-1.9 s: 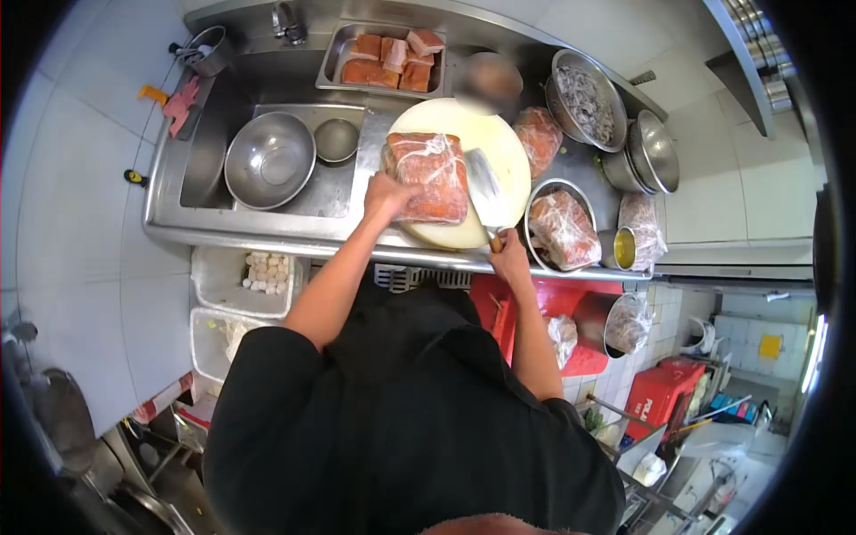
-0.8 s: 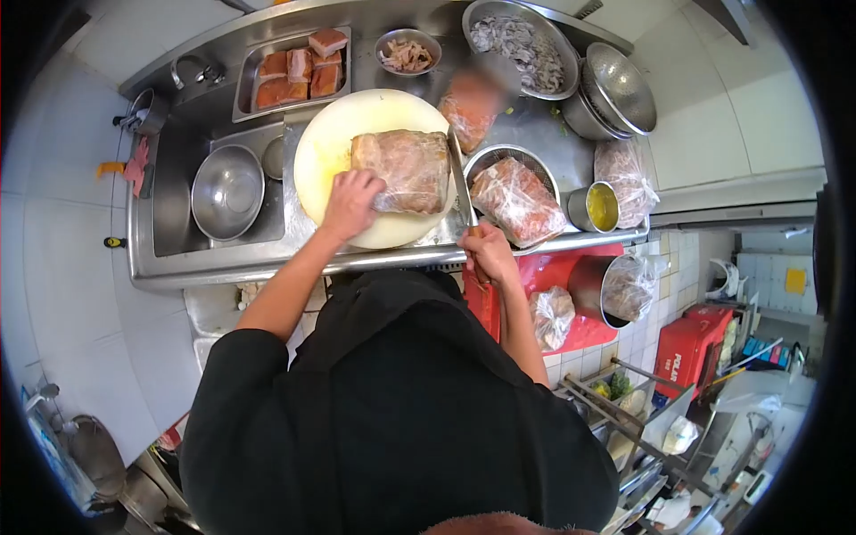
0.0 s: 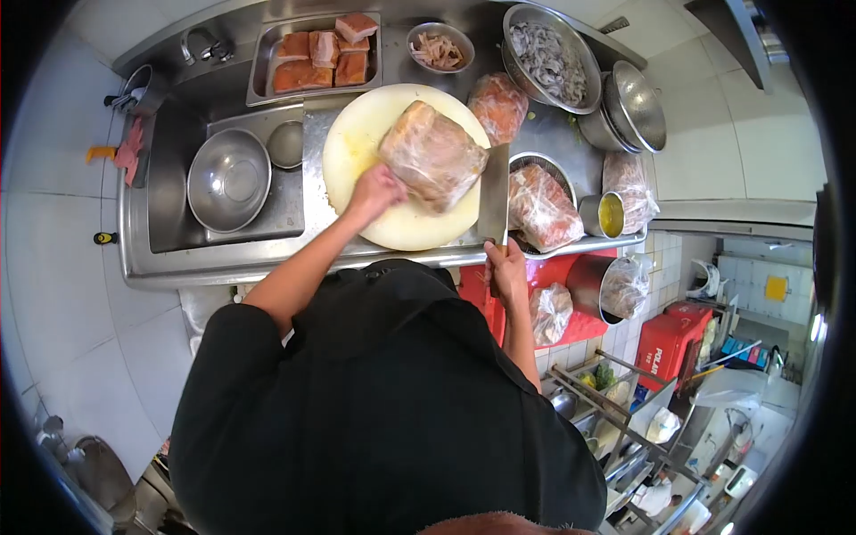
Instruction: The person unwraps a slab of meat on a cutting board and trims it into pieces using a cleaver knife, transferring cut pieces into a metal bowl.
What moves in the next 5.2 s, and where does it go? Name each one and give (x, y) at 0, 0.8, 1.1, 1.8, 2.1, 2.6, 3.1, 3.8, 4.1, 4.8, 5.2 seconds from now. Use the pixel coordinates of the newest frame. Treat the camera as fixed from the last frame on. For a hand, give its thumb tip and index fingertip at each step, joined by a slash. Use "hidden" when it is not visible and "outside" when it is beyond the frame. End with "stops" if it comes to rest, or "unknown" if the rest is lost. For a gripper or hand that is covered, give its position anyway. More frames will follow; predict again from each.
cleaver with wooden handle: (494, 201) (461, 136) (444, 90) (468, 188) (451, 161) (428, 98) (483, 153) (483, 156) (481, 155) (484, 156) (502, 167)
slab of pork belly: (432, 155) (443, 169) (438, 168) (440, 193) stops
clear plastic wrap: (431, 159) (443, 172) (437, 173) (440, 192) (440, 191) (435, 189) (445, 187) (433, 182) (440, 187) (428, 183) (438, 187)
left hand: (405, 189)/(397, 184) (428, 189)/(414, 130) (428, 187)/(411, 132) (418, 193)/(395, 142) (419, 194)/(406, 145) (415, 195)/(405, 143) (430, 171)/(428, 144) (400, 147)/(386, 143) (420, 159)/(409, 159) (365, 164)/(377, 151) (393, 167)/(390, 173)
right hand: (487, 243)/(489, 244) (466, 186)/(461, 196) (455, 127)/(454, 140) (474, 244)/(463, 258) (460, 214)/(460, 218) (441, 139)/(444, 149) (490, 202)/(481, 220) (488, 206)/(487, 209) (488, 206)/(486, 213) (489, 207)/(484, 220) (511, 215)/(497, 225)

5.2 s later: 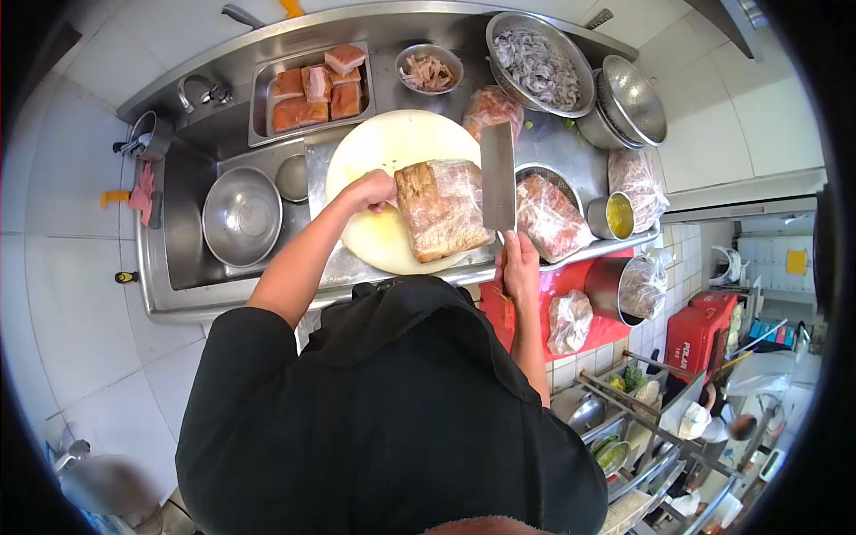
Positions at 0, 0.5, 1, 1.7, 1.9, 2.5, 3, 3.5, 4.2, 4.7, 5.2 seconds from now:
cleaver with wooden handle: (498, 183) (468, 181) (488, 192) (469, 205) (467, 209) (473, 210) (475, 212) (475, 206) (443, 203) (453, 195) (456, 193)
slab of pork belly: (443, 209) (416, 178) (416, 189) (390, 190) (390, 189) (388, 183) (391, 192) (385, 187) stops
clear plastic wrap: (440, 209) (407, 177) (413, 183) (392, 184) (390, 183) (386, 177) (372, 194) (365, 186) (329, 192) (186, 321) (254, 383)
left hand: (394, 194)/(392, 200) (407, 149)/(407, 157) (403, 204)/(412, 200) (408, 198)/(390, 148) (407, 196)/(393, 152) (413, 190)/(410, 165) (405, 165)/(408, 160) (380, 149)/(377, 151) (295, 182)/(298, 175) (155, 342)/(156, 334) (243, 417)/(233, 419)
right hand: (511, 231)/(499, 242) (480, 229)/(471, 241) (504, 242)/(494, 250) (489, 249)/(486, 266) (487, 252)/(483, 267) (490, 254)/(483, 265) (493, 255)/(486, 266) (494, 251)/(489, 264) (473, 247)/(479, 241) (483, 240)/(490, 228) (485, 239)/(491, 234)

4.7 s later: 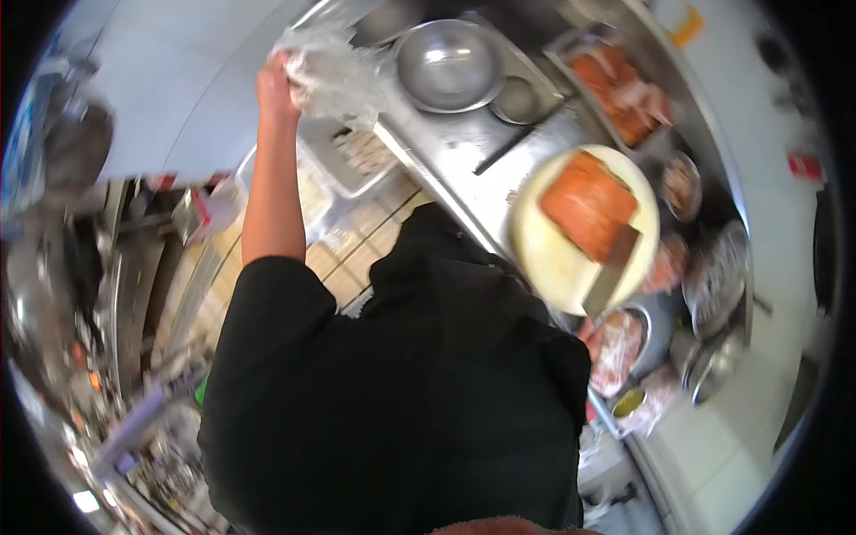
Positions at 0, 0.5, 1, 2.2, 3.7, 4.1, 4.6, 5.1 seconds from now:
cleaver with wooden handle: (609, 274) (611, 276) (634, 294) (591, 316) (634, 256) (633, 236) (625, 258) (628, 246)
slab of pork belly: (587, 205) (587, 205) (589, 205) (575, 221) (589, 231) stops
clear plastic wrap: (334, 78) (290, 172) hidden hidden hidden hidden hidden hidden
left hand: (285, 57)/(294, 53) (250, 185)/(239, 176) (576, 224)/(567, 172) (611, 218)/(620, 208) (614, 240)/(628, 227) stops
right hand: (587, 321)/(596, 319) (589, 323)/(591, 322) (605, 330)/(597, 337) (554, 358)/(570, 347) (615, 304)/(617, 303) (617, 278)/(620, 279) (608, 298)/(611, 301) (609, 282)/(609, 288)

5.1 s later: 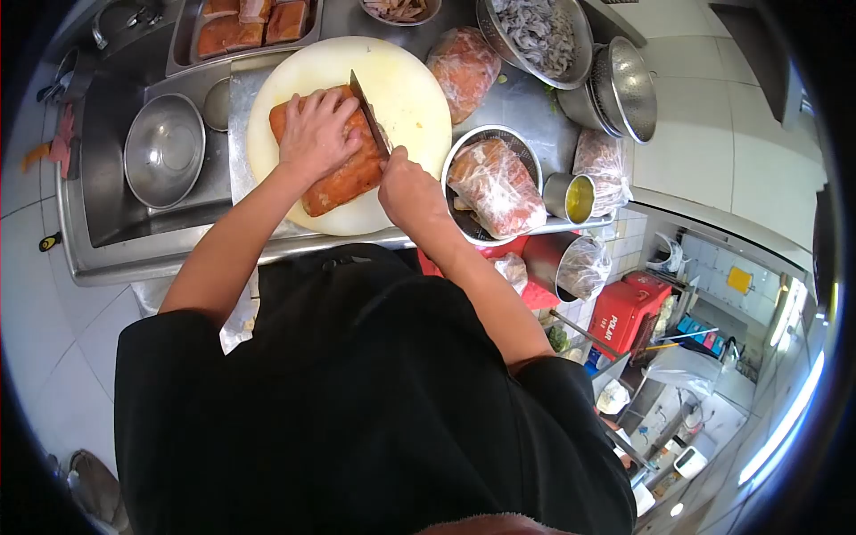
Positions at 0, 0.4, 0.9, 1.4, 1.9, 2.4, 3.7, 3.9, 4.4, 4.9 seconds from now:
cleaver with wooden handle: (370, 118) (371, 119) (376, 122) (388, 152) (464, 163) (467, 216) (493, 183) (437, 183) (433, 190) (421, 208)
slab of pork belly: (329, 150) (328, 150) (327, 148) (330, 150) (327, 145) (307, 127) stops
pork trimmings: hidden hidden hidden (439, 182) (439, 182) (472, 171) (428, 246) (421, 266) (366, 269) (356, 267)
left hand: (351, 130)/(350, 103) (354, 129)/(351, 103) (354, 128)/(351, 99) (353, 128)/(349, 102) (361, 195)/(373, 144) (380, 120)/(407, 93) (358, 208)/(364, 178) (357, 211)/(369, 189) (350, 219)/(355, 200) (342, 220)/(341, 200)
right hand: (389, 168)/(399, 169) (384, 158)/(397, 164) (388, 165)/(401, 170) (401, 189)/(411, 195) (472, 193)/(470, 198) (462, 246)/(464, 247) (478, 236)/(488, 237) (446, 224)/(459, 222) (433, 253)/(446, 251) (441, 248)/(454, 247)

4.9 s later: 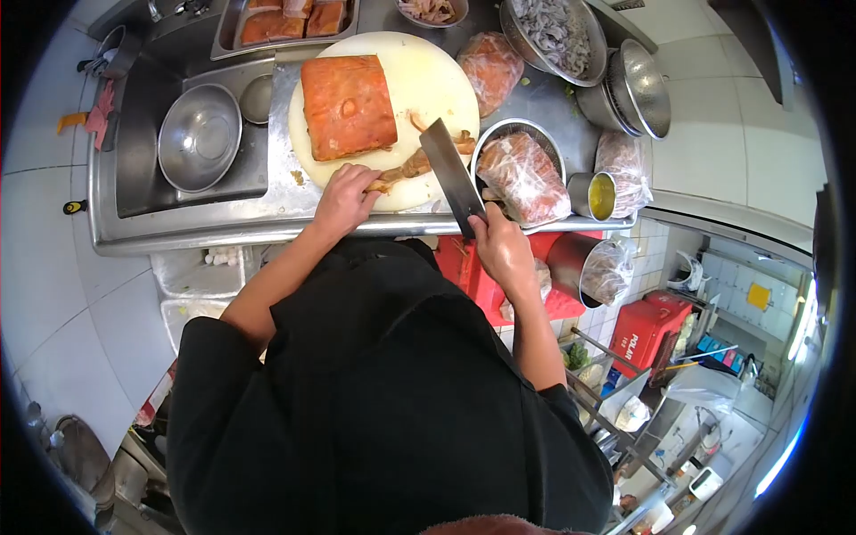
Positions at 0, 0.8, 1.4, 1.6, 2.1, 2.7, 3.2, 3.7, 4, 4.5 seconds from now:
cleaver with wooden handle: (453, 181) (448, 173) (470, 188) (475, 177) (447, 161) (444, 164) (482, 160) (469, 172) (471, 186) (554, 275)
pork trimmings: (405, 169) (404, 168) (427, 166) (432, 162) (429, 166) (404, 171) (434, 162) (448, 147) (451, 134) (433, 154)
left hand: (377, 193)/(377, 174) (381, 189)/(385, 170) (406, 184)/(410, 167) (411, 179)/(416, 166) (415, 180)/(412, 170) (384, 188)/(382, 176) (404, 188)/(405, 161) (456, 178)/(454, 113) (466, 166)/(459, 123) (529, 177)/(515, 185)
right hand: (473, 218)/(485, 219) (463, 199)/(476, 204) (484, 212)/(489, 214) (492, 208)/(502, 211) (462, 191)/(475, 193) (453, 209)/(467, 207) (485, 203)/(496, 209) (472, 203)/(475, 204) (470, 213)/(463, 216) (543, 293)/(534, 293)

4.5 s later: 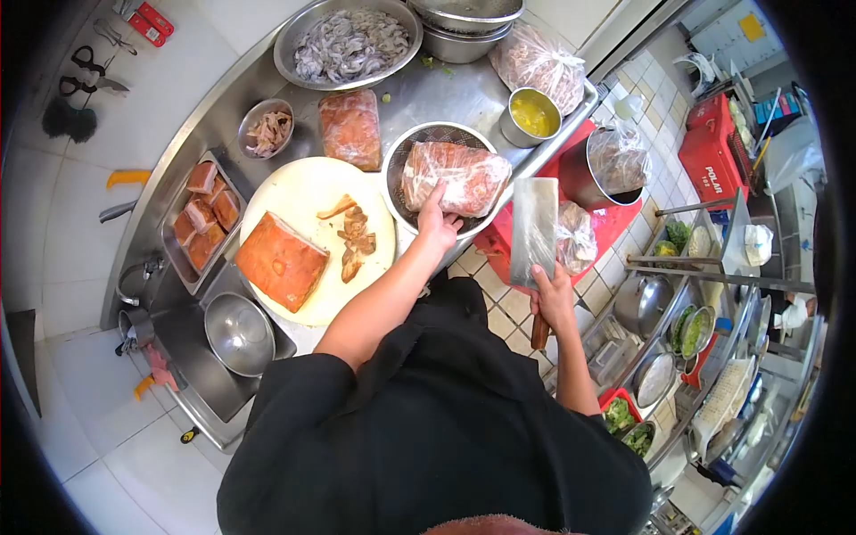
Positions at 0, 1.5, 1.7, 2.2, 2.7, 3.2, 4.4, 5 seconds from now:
cleaver with wooden handle: (534, 238) (521, 231) (460, 222) (392, 258) (437, 233) (480, 222) (282, 246) (284, 245)
slab of pork belly: (281, 261) (281, 261) (281, 261) (281, 261) (281, 261) (281, 261) (296, 248) (301, 244)
plastic-wrapped meat slab: (455, 178) (429, 95) stops
pork trimmings: (356, 241) (356, 241) (356, 241) (345, 220) (421, 174) (426, 189) stops
left hand: (443, 178)/(449, 188) (391, 110)/(380, 106) (363, 208)/(330, 185) (370, 228)/(335, 207) (427, 182)/(405, 159) (350, 212)/(346, 206) (301, 270)/(280, 268) (297, 270)/(276, 270)
right hand: (534, 265)/(531, 268) (526, 258)/(524, 262) (476, 249)/(476, 251) (395, 265)/(401, 266) (440, 250)/(445, 249) (488, 250)/(492, 252) (324, 258)/(329, 245) (327, 256)/(331, 248)

